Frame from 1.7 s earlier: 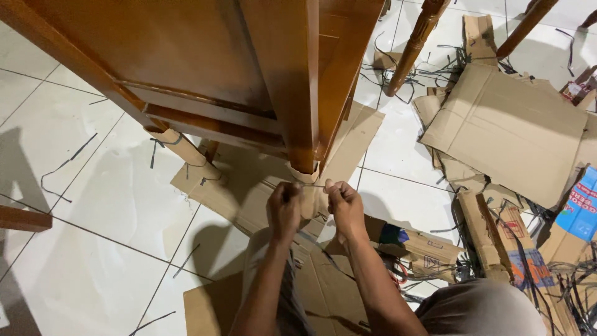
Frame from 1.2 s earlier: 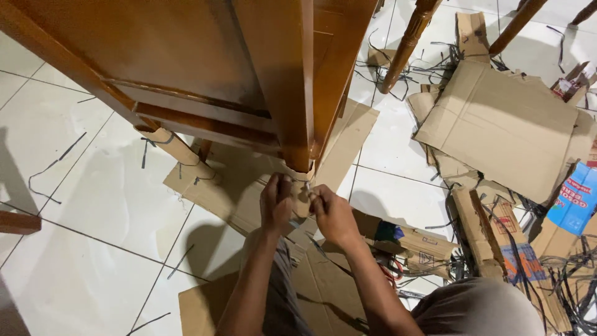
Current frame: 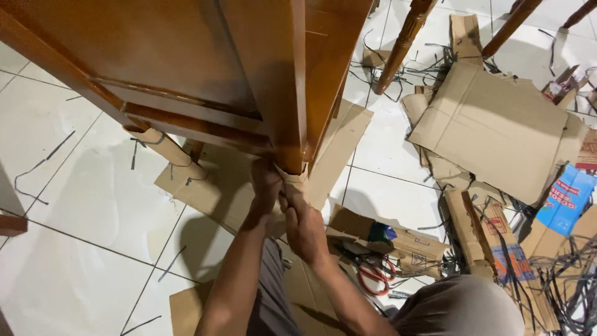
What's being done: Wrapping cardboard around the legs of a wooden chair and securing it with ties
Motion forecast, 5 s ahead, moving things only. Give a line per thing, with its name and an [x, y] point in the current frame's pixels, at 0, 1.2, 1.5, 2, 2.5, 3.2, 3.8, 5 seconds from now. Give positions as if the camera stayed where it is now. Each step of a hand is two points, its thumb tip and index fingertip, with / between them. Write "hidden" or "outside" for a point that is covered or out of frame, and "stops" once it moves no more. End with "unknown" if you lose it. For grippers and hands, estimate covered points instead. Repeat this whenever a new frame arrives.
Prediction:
black plastic tie string: [283, 194] [287, 215] [287, 216] [287, 216] [288, 206] [284, 214] [279, 200] [278, 197]
left hand: [279, 160]/[282, 167] [282, 200]/[278, 190] [284, 203]/[280, 194] [288, 215]/[283, 214] [283, 199]/[282, 196] [282, 198]/[286, 200] [277, 204]/[276, 198] [276, 190]/[279, 198]
right hand: [291, 210]/[286, 211] [295, 210]/[285, 201] [305, 212]/[307, 199] [290, 200]/[287, 212] [286, 206]/[281, 214] [289, 207]/[284, 203] [284, 201]/[285, 205] [278, 196]/[283, 200]

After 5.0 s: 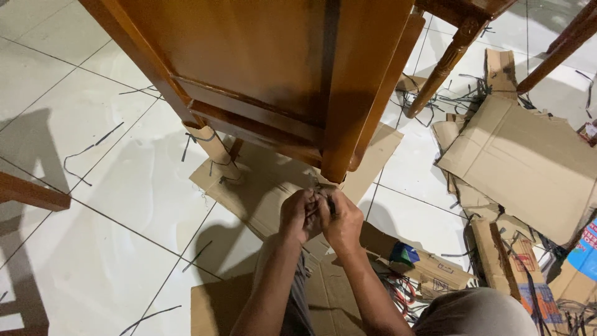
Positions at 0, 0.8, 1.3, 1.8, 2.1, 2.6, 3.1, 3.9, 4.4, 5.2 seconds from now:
black plastic tie string: [315, 199] [319, 192] [318, 191] [323, 192] [324, 199] [326, 205] [323, 217] [330, 259] [334, 278] [329, 286]
red-handled scissors: [398, 290] [398, 290] [398, 290] [398, 290] [398, 290] [398, 290] [398, 290] [398, 290] [399, 282] [361, 275]
left hand: [312, 192]/[313, 201] [314, 197]/[314, 195] [314, 193]/[315, 193] [311, 182]/[313, 180] [320, 190]/[315, 183] [312, 180]/[315, 177] [313, 180]/[315, 187] [317, 205]/[319, 209] [317, 206]/[319, 211] [313, 204]/[313, 205]
right hand: [319, 196]/[323, 201] [319, 196]/[325, 202] [319, 195]/[321, 202] [326, 200]/[328, 208] [330, 212]/[328, 208] [333, 219]/[328, 218] [326, 228]/[323, 230] [371, 273]/[377, 266] [378, 288]/[394, 282] [363, 278]/[358, 265]

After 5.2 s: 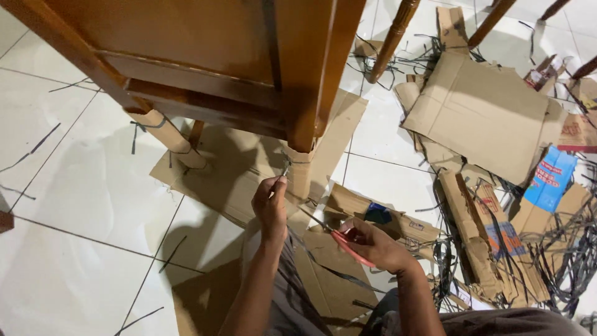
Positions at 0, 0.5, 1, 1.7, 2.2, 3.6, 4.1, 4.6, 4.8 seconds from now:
black plastic tie string: [312, 259] [313, 261] [313, 264] [311, 266] [311, 264] [309, 247] [336, 254] [315, 231] [313, 225]
red-handled scissors: [339, 237] [319, 216] [307, 204] [308, 201] [308, 202] [361, 240] stops
left hand: [285, 180]/[285, 180] [280, 182]/[282, 183] [280, 182]/[280, 182] [279, 182]/[279, 183] [278, 181]/[278, 182] [305, 214]/[303, 212] [302, 207]/[284, 190] [309, 194]/[287, 180] [308, 193]/[289, 181]
right hand: [344, 244]/[338, 232] [325, 227]/[320, 212] [312, 212]/[306, 199] [313, 202]/[308, 193] [309, 201]/[306, 191] [307, 243]/[305, 233] [333, 217]/[332, 221] [310, 192]/[310, 184] [307, 191]/[310, 179]

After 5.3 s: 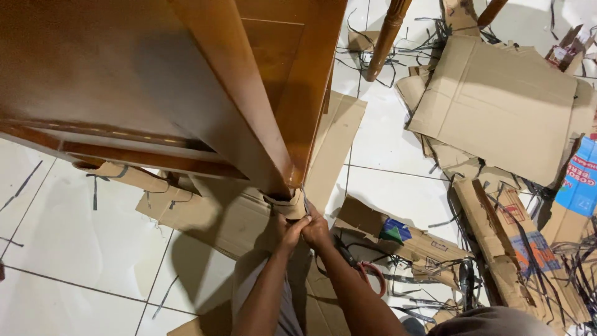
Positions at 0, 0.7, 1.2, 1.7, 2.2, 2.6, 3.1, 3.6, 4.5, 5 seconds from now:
black plastic tie string: [315, 256] [310, 222] [320, 215] [305, 220] [292, 224] [291, 224] [285, 223] [282, 227] [294, 233] [299, 241]
left hand: [309, 216]/[291, 204] [310, 215]/[294, 207] [303, 227]/[294, 215] [297, 218]/[294, 211] [282, 212]/[281, 206] [282, 212]/[276, 203] [265, 217]/[268, 215] [274, 226]/[280, 223] [289, 228]/[292, 222] [288, 227]/[292, 220]
right hand: [302, 217]/[302, 200] [297, 224]/[298, 205] [317, 216]/[317, 216] [309, 213]/[301, 212] [287, 224]/[284, 208] [288, 224]/[290, 203] [291, 225]/[300, 212] [286, 221]/[301, 213] [296, 229]/[303, 225] [301, 254]/[300, 259]

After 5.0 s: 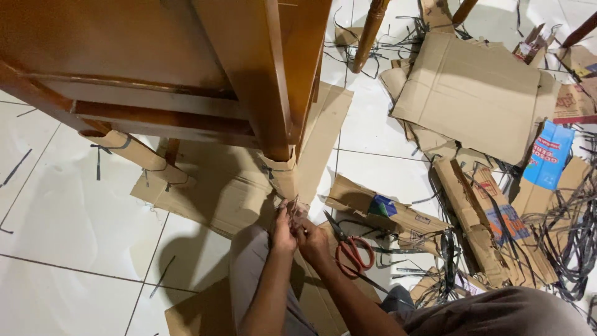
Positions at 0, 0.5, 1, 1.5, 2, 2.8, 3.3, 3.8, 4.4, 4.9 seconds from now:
black plastic tie string: [295, 217] [293, 231] [294, 244] [294, 240] [295, 211] [298, 220] [309, 224] [310, 215] [306, 222] [319, 229]
left hand: [284, 205]/[288, 200] [281, 206]/[286, 210] [286, 212]/[286, 213] [289, 214]/[292, 218] [291, 205]/[288, 204] [294, 203]/[293, 211] stops
right hand: [297, 226]/[297, 231] [291, 224]/[295, 233] [289, 204]/[290, 203] [289, 206]/[293, 206] [301, 212]/[305, 214] [302, 222]/[305, 224] [335, 247]/[335, 248] [333, 239]/[331, 227] [311, 224]/[309, 232] [338, 251]/[344, 264]

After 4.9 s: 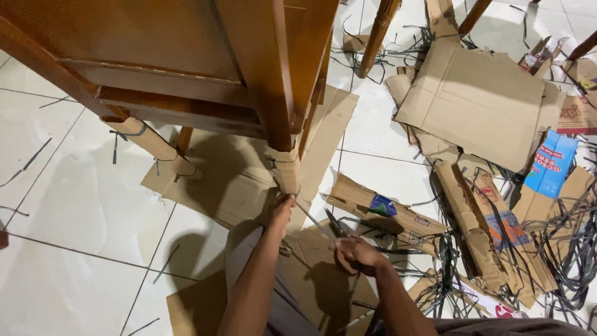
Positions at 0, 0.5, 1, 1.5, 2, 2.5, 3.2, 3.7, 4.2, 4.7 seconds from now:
black plastic tie string: [315, 222] [304, 203] [306, 210] [307, 215] [319, 219] [322, 217] [304, 206] [300, 201] stops
left hand: [291, 199]/[292, 204] [295, 195]/[296, 204] [296, 198]/[298, 205] [292, 200]/[294, 208] [294, 197]/[302, 201] [293, 197]/[296, 201] [295, 199]/[297, 203] [299, 208]/[302, 211] [290, 197]/[295, 201] [285, 193]/[293, 200]
right hand: [332, 241]/[337, 254] [307, 214]/[308, 199] [308, 216]/[312, 211] [312, 223]/[309, 226] [334, 235]/[332, 236] [340, 229]/[336, 229] [302, 207]/[305, 199] [302, 199]/[303, 201] [302, 201]/[306, 204] [296, 195]/[297, 198]

